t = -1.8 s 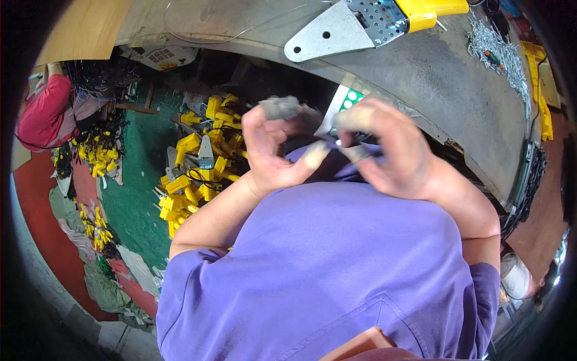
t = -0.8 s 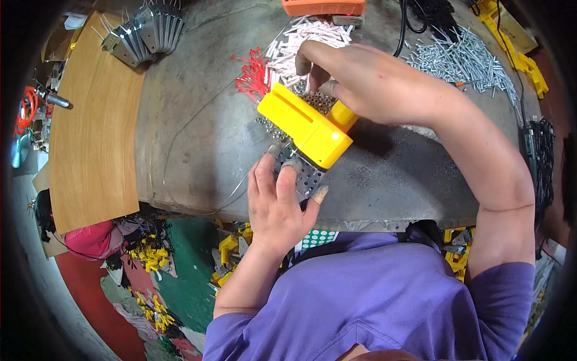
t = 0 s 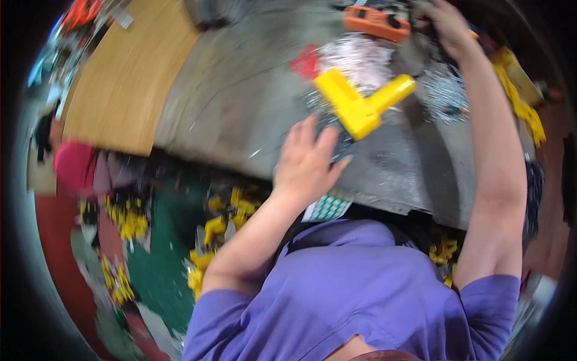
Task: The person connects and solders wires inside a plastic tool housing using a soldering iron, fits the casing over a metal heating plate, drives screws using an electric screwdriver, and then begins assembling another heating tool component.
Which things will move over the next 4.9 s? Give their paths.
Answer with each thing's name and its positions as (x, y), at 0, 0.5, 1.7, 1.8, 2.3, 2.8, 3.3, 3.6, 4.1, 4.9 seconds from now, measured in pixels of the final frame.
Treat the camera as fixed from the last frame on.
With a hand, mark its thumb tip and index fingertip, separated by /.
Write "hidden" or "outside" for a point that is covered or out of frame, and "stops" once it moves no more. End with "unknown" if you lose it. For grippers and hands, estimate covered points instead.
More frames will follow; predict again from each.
yellow heating tool with metal plate and black cord: (353, 113) (212, 250) (208, 264) hidden hidden hidden hidden hidden hidden hidden
perforated metal heating plate with two white wires: hidden hidden hidden hidden hidden hidden hidden outside (211, 2) (406, 153)
black ring gasket: hidden hidden hidden hidden hidden hidden hidden hidden (465, 68) (501, 99)
left hand: (341, 161)/(331, 131) (276, 256)/(234, 195) (229, 267)/(226, 263) (223, 246)/(220, 237) unknown

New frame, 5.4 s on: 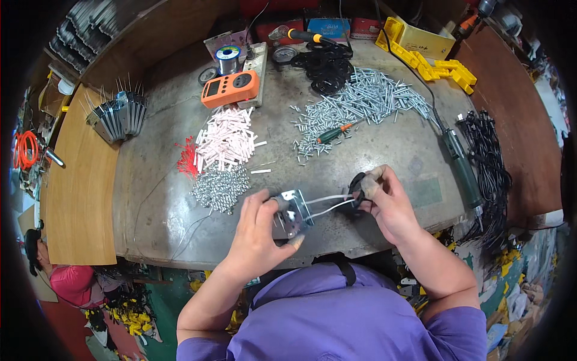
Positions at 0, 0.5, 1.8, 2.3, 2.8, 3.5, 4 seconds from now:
perforated metal heating plate with two white wires: (289, 215) (306, 224) (282, 226) stops
black ring gasket: (357, 190) (326, 214) (315, 217) stops
left hand: (295, 235)/(278, 201) (325, 239)/(317, 195) (199, 227)/(183, 214) (199, 229)/(184, 215) (206, 229)/(193, 213) (209, 228)/(198, 214) (213, 228)/(204, 216)
right hand: (362, 186)/(365, 183) (337, 210)/(336, 203) (351, 347)/(339, 339) (330, 353)/(345, 344) (381, 205)/(376, 188) (411, 85)/(412, 84) (384, 89)/(386, 84)

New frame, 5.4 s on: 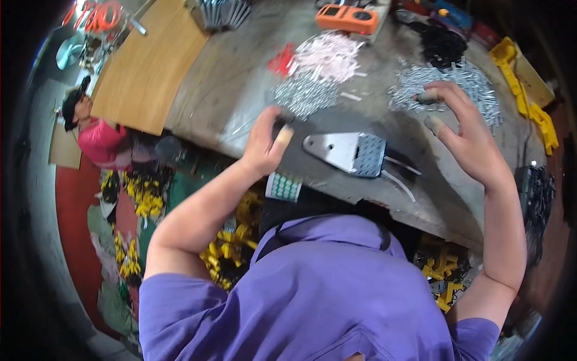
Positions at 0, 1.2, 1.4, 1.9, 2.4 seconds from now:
yellow plastic housing shell: hidden hidden hidden (145, 45) (120, 35)
left hand: (286, 135)/(283, 118) (281, 171)/(296, 154) (186, 128)/(193, 103) (153, 41)/(146, 47) (111, 40)/(114, 36)
right hand: (435, 126)/(432, 102) (262, 105)/(259, 92) (269, 99)/(266, 83) (270, 110)/(272, 88) (249, 96)/(258, 71)

